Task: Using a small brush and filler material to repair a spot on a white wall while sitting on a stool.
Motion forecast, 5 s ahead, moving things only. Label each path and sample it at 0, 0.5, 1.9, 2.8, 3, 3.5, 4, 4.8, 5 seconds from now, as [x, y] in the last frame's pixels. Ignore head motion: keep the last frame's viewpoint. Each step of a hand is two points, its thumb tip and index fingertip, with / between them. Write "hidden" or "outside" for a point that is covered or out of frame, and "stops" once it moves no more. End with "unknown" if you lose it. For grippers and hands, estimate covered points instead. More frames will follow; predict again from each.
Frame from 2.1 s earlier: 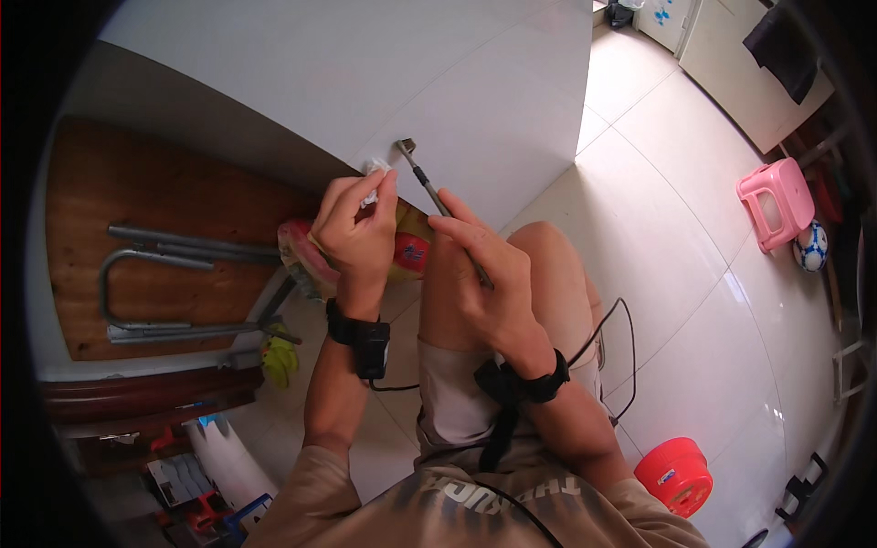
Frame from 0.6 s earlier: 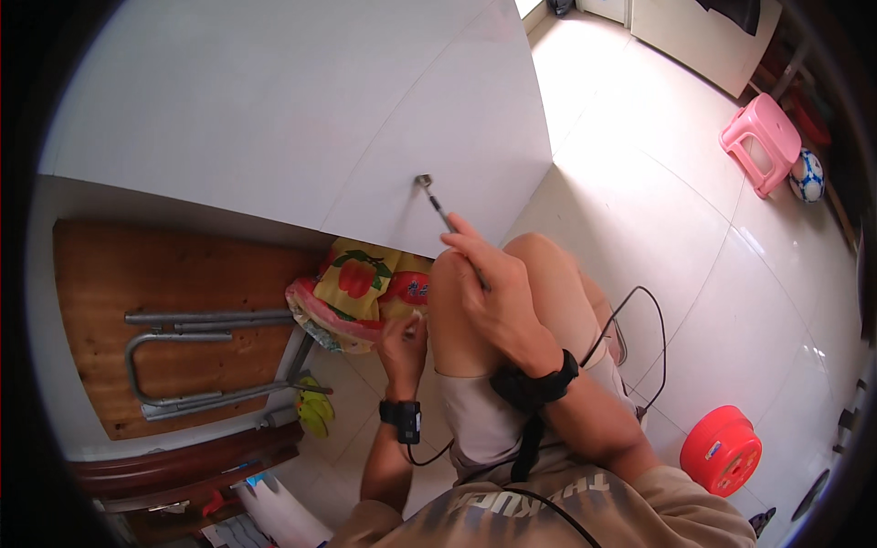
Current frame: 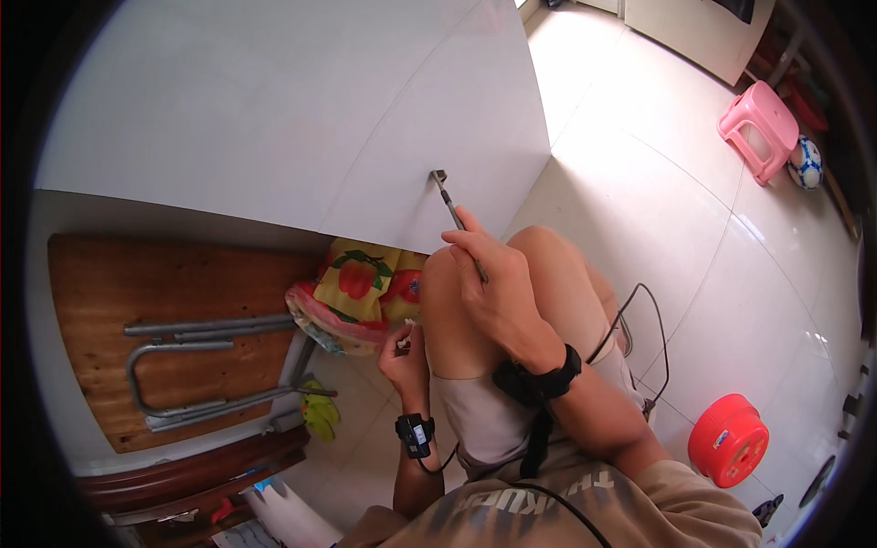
small metal scraper with a long dark handle: [459, 223] [393, 231] [458, 222] [434, 228] [413, 242] [430, 245] [443, 232] [412, 250] [410, 251]
crumpled white tissue: [407, 333] [410, 344] [407, 346] [405, 348] [404, 350] [342, 311] [359, 218] [384, 299] [387, 331]
left hand: [414, 330]/[410, 328] [420, 339]/[415, 336] [414, 339]/[410, 338] [414, 342]/[411, 343] [411, 341]/[408, 341] [348, 307]/[341, 306] [364, 220]/[359, 213] [396, 298]/[389, 294] [397, 326]/[390, 326]
right hand: [453, 272]/[442, 248] [428, 286]/[411, 269] [449, 267]/[440, 256] [438, 274]/[426, 265] [433, 279]/[421, 269] [437, 282]/[432, 277] [437, 280]/[434, 269] [436, 290]/[422, 276] [434, 295]/[422, 277]

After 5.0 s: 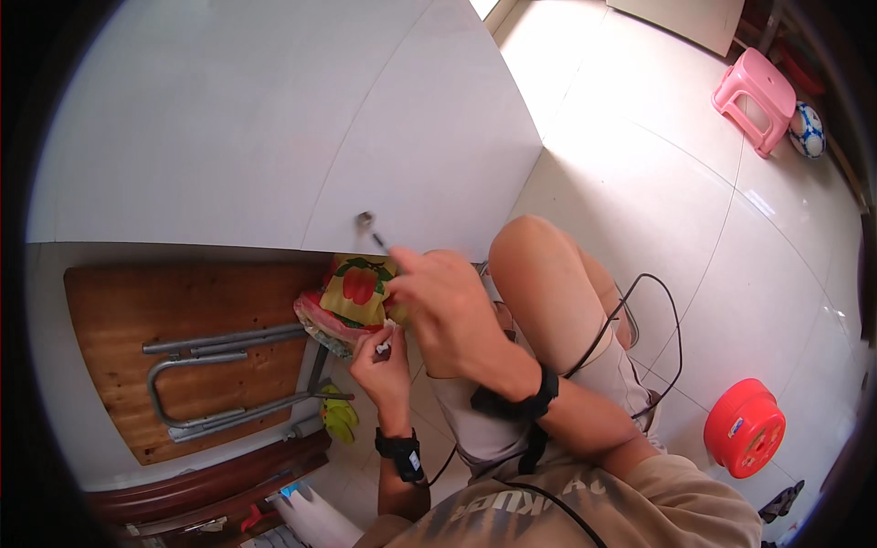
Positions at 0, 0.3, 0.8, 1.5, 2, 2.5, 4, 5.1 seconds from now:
small metal scraper with a long dark handle: [392, 258] [385, 261] [417, 249] [410, 261] [423, 249] [413, 246] [406, 247] [425, 246]
crumpled white tissue: [386, 333] [385, 342] [383, 330] [370, 308] [373, 233] [405, 352] [405, 344] [378, 265]
left hand: [396, 328]/[389, 327] [396, 333]/[390, 331] [390, 327]/[384, 326] [378, 305]/[373, 305] [376, 236]/[372, 233] [414, 346]/[408, 344] [414, 339]/[410, 339] [386, 258]/[379, 259]
right hand: [418, 297]/[404, 282] [421, 298]/[409, 282] [419, 298]/[409, 280] [426, 284]/[416, 275] [427, 283]/[418, 272] [426, 291]/[413, 280] [421, 297]/[409, 281] [425, 281]/[419, 263]

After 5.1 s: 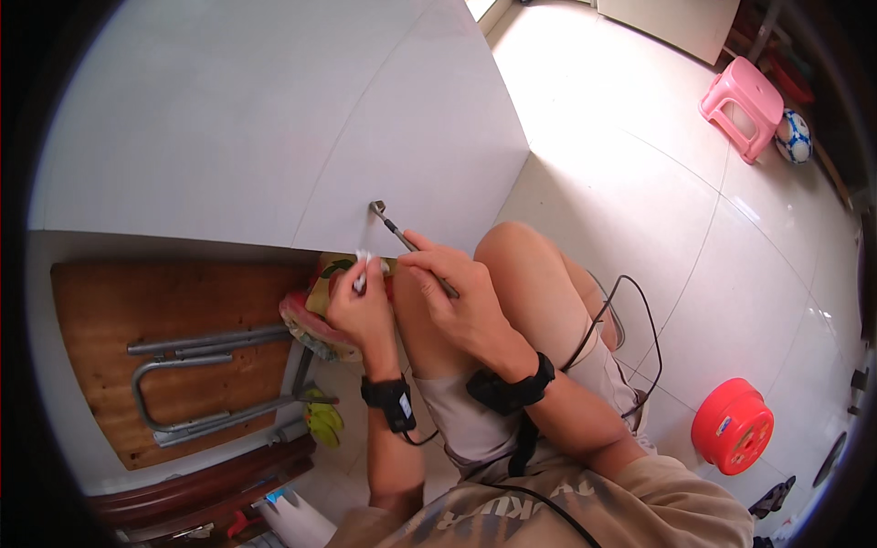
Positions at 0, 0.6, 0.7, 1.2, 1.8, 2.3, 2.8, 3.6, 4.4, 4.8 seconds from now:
small metal scraper with a long dark handle: [412, 247] [401, 249] [417, 244] [405, 254] [408, 252] [374, 273] [410, 251] [389, 272] [392, 268] [382, 281]
crumpled white tissue: [363, 267] [373, 345] [377, 343] [378, 349] [381, 344] stops
left hand: [372, 260]/[365, 261] [378, 340]/[374, 339] [378, 341]/[374, 339] [380, 347]/[376, 344] [382, 341]/[379, 340] stops
right hand: [412, 282]/[406, 264] [417, 290]/[398, 277] [426, 275]/[410, 263] [417, 276]/[400, 268] [419, 281]/[404, 260] [406, 298]/[387, 277] [414, 291]/[400, 273] [398, 302]/[391, 290] [401, 296]/[395, 286] [397, 302]/[391, 292]

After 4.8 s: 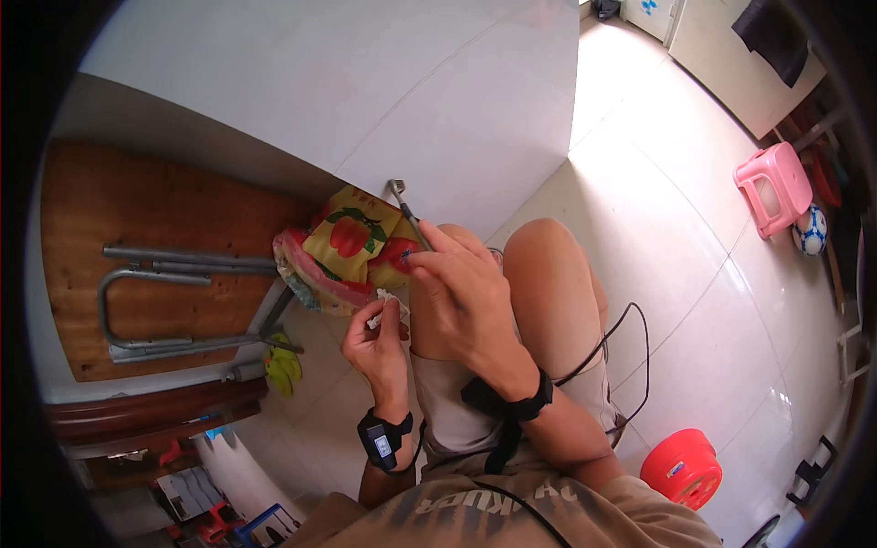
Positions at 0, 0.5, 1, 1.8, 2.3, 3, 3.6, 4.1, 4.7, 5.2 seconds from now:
small metal scraper with a long dark handle: [422, 238] [445, 229] [450, 231] [436, 235] [418, 243] [452, 226] [447, 231] [422, 243] [417, 240] [446, 223]
right hand: [432, 265]/[430, 252] [445, 255]/[444, 241] [445, 256]/[444, 242] [433, 266]/[432, 250] [430, 273]/[428, 257] [441, 264]/[440, 248] [436, 264]/[438, 251] [426, 268]/[427, 253] [427, 272]/[425, 257] [440, 256]/[441, 242]

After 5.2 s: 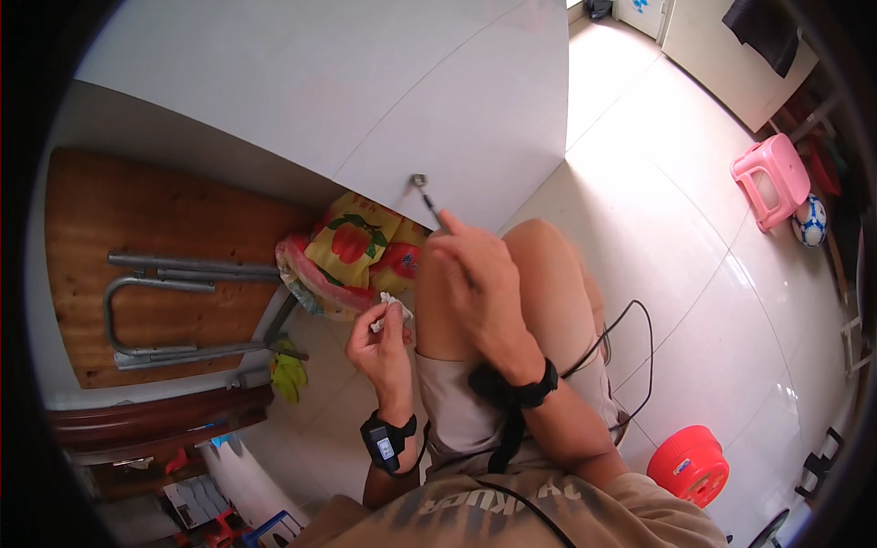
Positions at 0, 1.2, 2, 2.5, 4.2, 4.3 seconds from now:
small metal scraper with a long dark handle: [444, 227] [429, 238] [444, 234] [494, 215] [497, 210] [503, 207]
crumpled white tissue: [389, 306] [389, 263] [389, 250] [394, 113] [439, 174] [440, 175]
left hand: [394, 305]/[390, 303] [372, 259]/[384, 259] [373, 242]/[385, 244] [403, 128]/[393, 125] [432, 162]/[432, 173] [432, 162]/[432, 174]
right hand: [439, 260]/[439, 246] [448, 256]/[441, 247] [467, 242]/[458, 233] [524, 219]/[505, 207] [524, 218]/[507, 199] [524, 217]/[510, 196]

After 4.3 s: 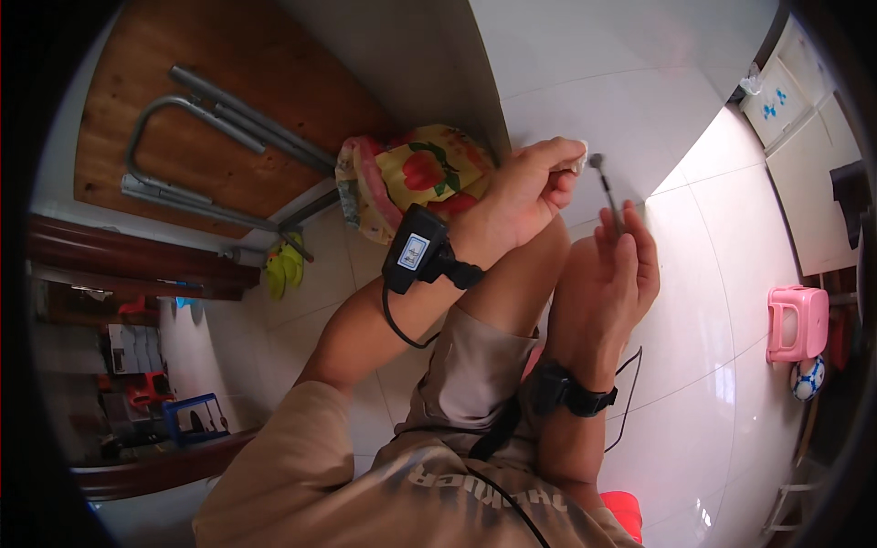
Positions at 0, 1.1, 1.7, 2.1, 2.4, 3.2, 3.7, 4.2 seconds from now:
small metal scraper with a long dark handle: [615, 216] [608, 222] [601, 221] [596, 224] [597, 224] [600, 225] [608, 228] [635, 222]
crumpled white tissue: [580, 156] [585, 168] [576, 148] [571, 133] [569, 128] [550, 112] [507, 190] [393, 272]
left hand: [580, 142]/[572, 151] [584, 149]/[579, 163] [575, 131]/[570, 144] [563, 123]/[564, 127] [589, 125]/[580, 128] [546, 132]/[542, 141] [499, 202]/[499, 200] [408, 271]/[404, 268]
right hand: [631, 235]/[624, 210] [618, 238]/[612, 210] [605, 238]/[591, 219] [603, 238]/[590, 220] [608, 237]/[593, 220] [611, 234]/[600, 215] [616, 245]/[607, 225] [672, 236]/[660, 218]

